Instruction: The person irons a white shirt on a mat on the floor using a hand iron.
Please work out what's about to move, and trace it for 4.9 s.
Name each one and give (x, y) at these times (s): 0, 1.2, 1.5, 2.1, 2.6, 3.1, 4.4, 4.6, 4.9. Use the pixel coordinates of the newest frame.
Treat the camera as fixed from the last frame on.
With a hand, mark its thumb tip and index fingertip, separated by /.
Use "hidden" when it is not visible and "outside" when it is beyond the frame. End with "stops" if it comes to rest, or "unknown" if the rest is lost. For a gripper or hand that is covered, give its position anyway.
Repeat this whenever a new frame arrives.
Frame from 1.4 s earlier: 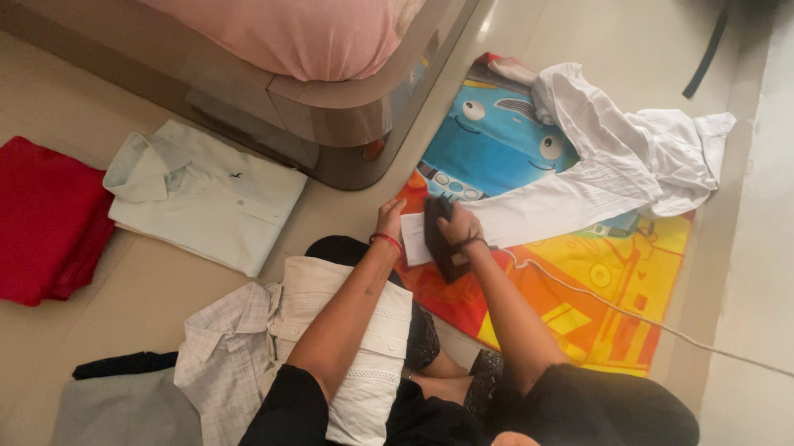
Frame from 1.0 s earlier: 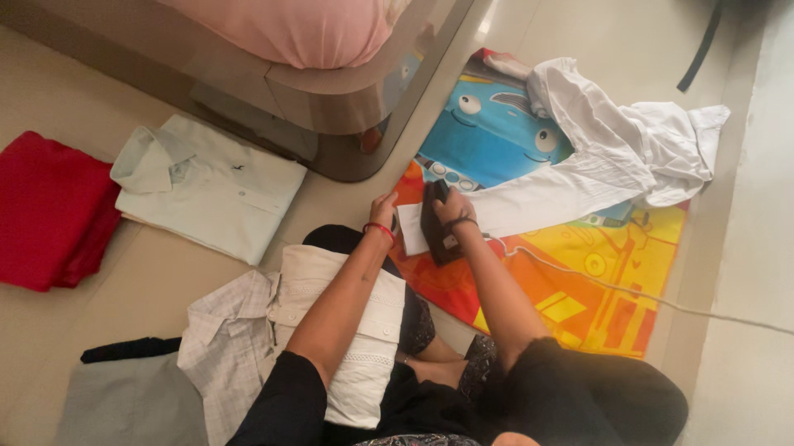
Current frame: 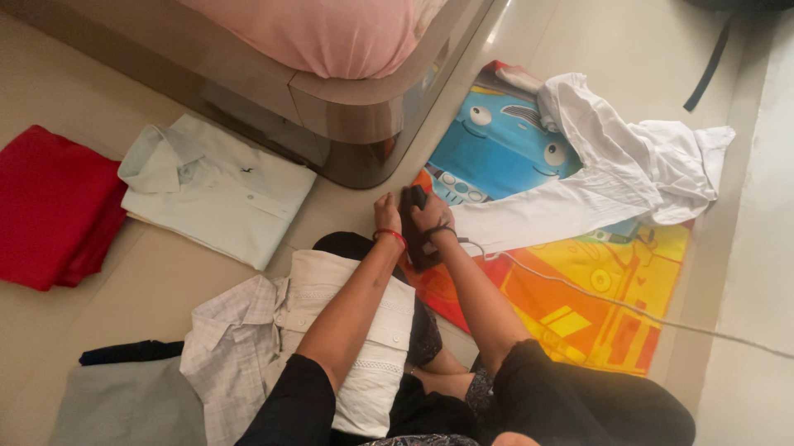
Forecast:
black hand iron: (417, 229) (448, 253) (452, 239) (444, 236) (472, 236) (494, 249) (506, 238) (485, 237) (509, 212)
left hand: (390, 189)/(404, 192) (406, 191)/(407, 188) (411, 196)/(406, 193) (412, 200)/(408, 197) (430, 249)/(422, 239) (426, 257)/(430, 237) (437, 224)/(431, 213) (427, 224)/(424, 220) (422, 221)/(418, 215)
right hand: (414, 206)/(424, 200) (445, 232)/(456, 227) (453, 214)/(464, 212) (442, 212)/(454, 206) (472, 215)/(483, 209) (496, 225)/(507, 221) (501, 244)/(501, 231) (464, 236)/(481, 239) (492, 208)/(507, 213)

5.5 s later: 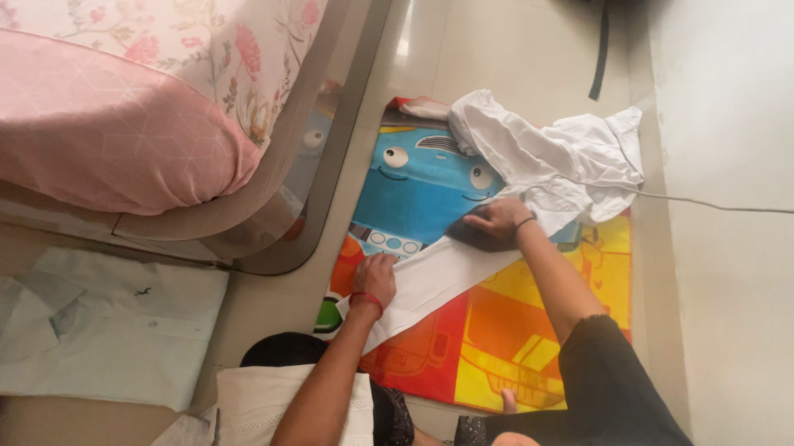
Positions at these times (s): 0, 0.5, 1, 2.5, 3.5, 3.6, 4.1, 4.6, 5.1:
black hand iron: (484, 227) (433, 282) (500, 243) (467, 281) (458, 287) (444, 299) (421, 300) (473, 261) (476, 261)
left hand: (389, 268)/(394, 259) (383, 261)/(382, 248) (389, 269)/(388, 260) (389, 271)/(386, 269) (377, 253)/(378, 243) (375, 249)/(375, 240) (372, 282)/(370, 277) (411, 323)/(408, 326) (411, 322)/(411, 325)
right hand: (467, 220)/(484, 223) (414, 259)/(434, 273) (506, 197)/(512, 217) (456, 241)/(468, 258) (449, 249)/(460, 260) (427, 265)/(444, 277) (403, 304)/(410, 296) (455, 263)/(474, 261) (458, 273)/(475, 265)

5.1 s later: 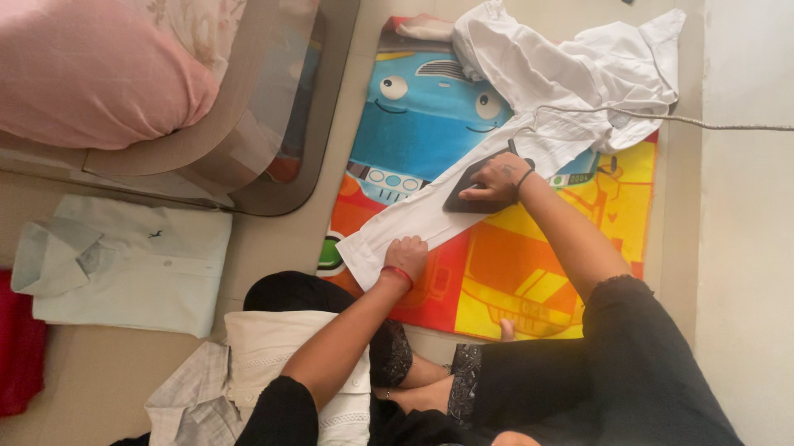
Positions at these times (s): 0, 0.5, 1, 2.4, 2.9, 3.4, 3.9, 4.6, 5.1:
black hand iron: (484, 185) (482, 190) (465, 213) (453, 211) (469, 199) (459, 214) (410, 244) (423, 216) (479, 203)
left hand: (420, 251)/(420, 254) (423, 252)/(421, 253) (415, 257)/(411, 254) (387, 268)/(386, 268) (387, 260)/(386, 262) (384, 270)/(381, 262) (345, 244)/(349, 235) (369, 236)/(370, 229) (421, 227)/(413, 202)
right hand: (464, 197)/(484, 190) (463, 207)/(484, 197) (448, 237)/(472, 224) (432, 223)/(447, 213) (448, 208)/(470, 201) (439, 228)/(460, 218) (385, 261)/(411, 250) (400, 193)/(425, 203) (471, 166)/(482, 176)

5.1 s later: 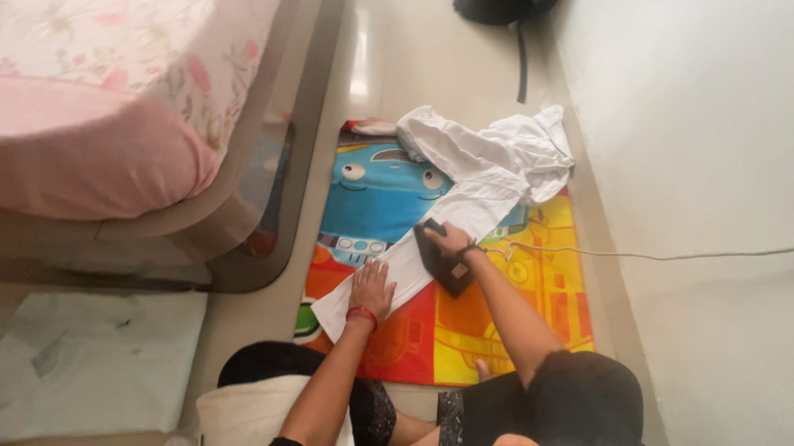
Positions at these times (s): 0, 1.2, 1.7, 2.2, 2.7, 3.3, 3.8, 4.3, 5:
black hand iron: (442, 258) (442, 250) (478, 220) (472, 224) (478, 213) (470, 206) (463, 218) (468, 214) (456, 203)
left hand: (394, 284)/(385, 263) (390, 279)/(390, 256) (413, 184)/(410, 182) (460, 174)/(448, 175) (432, 229)/(430, 217) (417, 278)/(417, 251) (413, 280)/(416, 251) stops
right hand: (430, 226)/(441, 235) (451, 214)/(450, 221) (501, 187)/(493, 200) (496, 193)/(488, 203) (499, 180)/(492, 193) (488, 171)/(484, 180) (485, 184)/(477, 195) (485, 181)/(484, 189) (468, 168)/(465, 177)

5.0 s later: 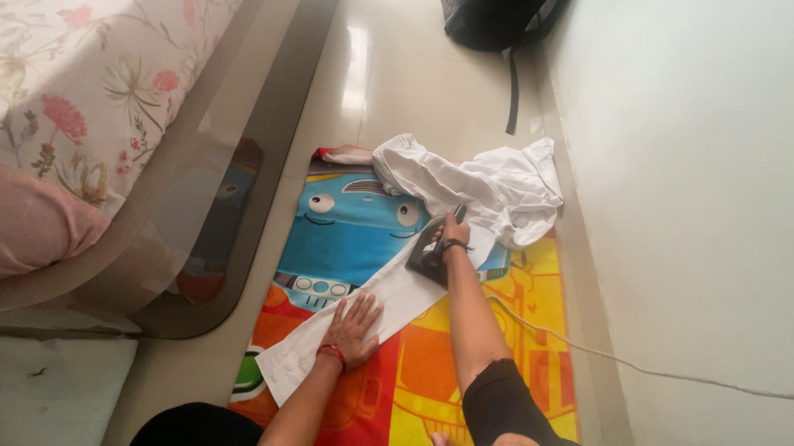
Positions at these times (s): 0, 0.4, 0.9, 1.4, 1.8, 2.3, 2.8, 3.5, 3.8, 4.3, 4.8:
black hand iron: (435, 248) (419, 274) (417, 272) (422, 259) (428, 250) (420, 276) (458, 246) (452, 246) (433, 235) (472, 252) (446, 239)
left hand: (375, 338)/(380, 304) (377, 259)/(378, 254) (430, 211)/(423, 216) (425, 213)/(423, 215) (378, 292)/(377, 279) (370, 340)/(363, 310) stops
right hand: (448, 211)/(446, 220) (429, 236)/(429, 245) (428, 236)/(428, 249) (429, 223)/(430, 234) (439, 213)/(439, 222) (422, 239)/(423, 251) (454, 225)/(457, 210) (450, 230)/(451, 219) (434, 222)/(434, 214) (472, 234)/(481, 226) (446, 221)/(455, 213)

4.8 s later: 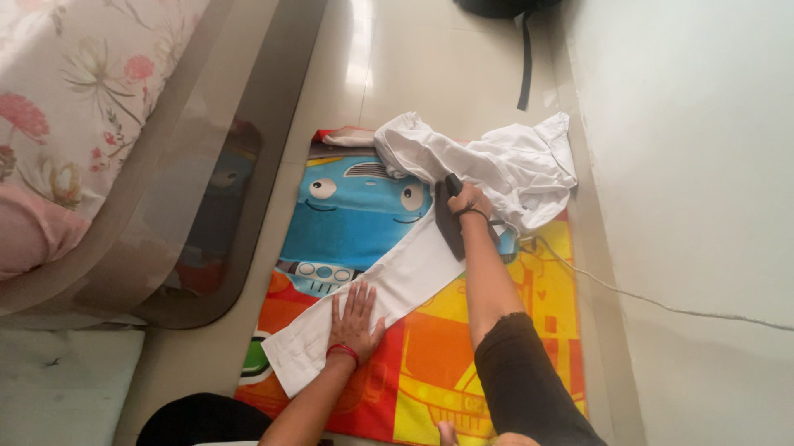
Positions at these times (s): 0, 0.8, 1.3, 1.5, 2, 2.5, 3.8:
black hand iron: (454, 217) (395, 298) (440, 240) (466, 220) (440, 253) (354, 313) (385, 304)
left hand: (381, 321)/(371, 286) (323, 331)/(306, 307) (320, 341)/(301, 315) (319, 345)/(300, 318) (306, 320)/(281, 299) (273, 308)/(265, 291) (279, 357)/(281, 332)
right hand: (454, 199)/(463, 190) (390, 288)/(389, 276) (440, 221)/(442, 213) (465, 205)/(468, 191) (441, 237)/(441, 224) (348, 299)/(346, 281) (383, 294)/(381, 280)

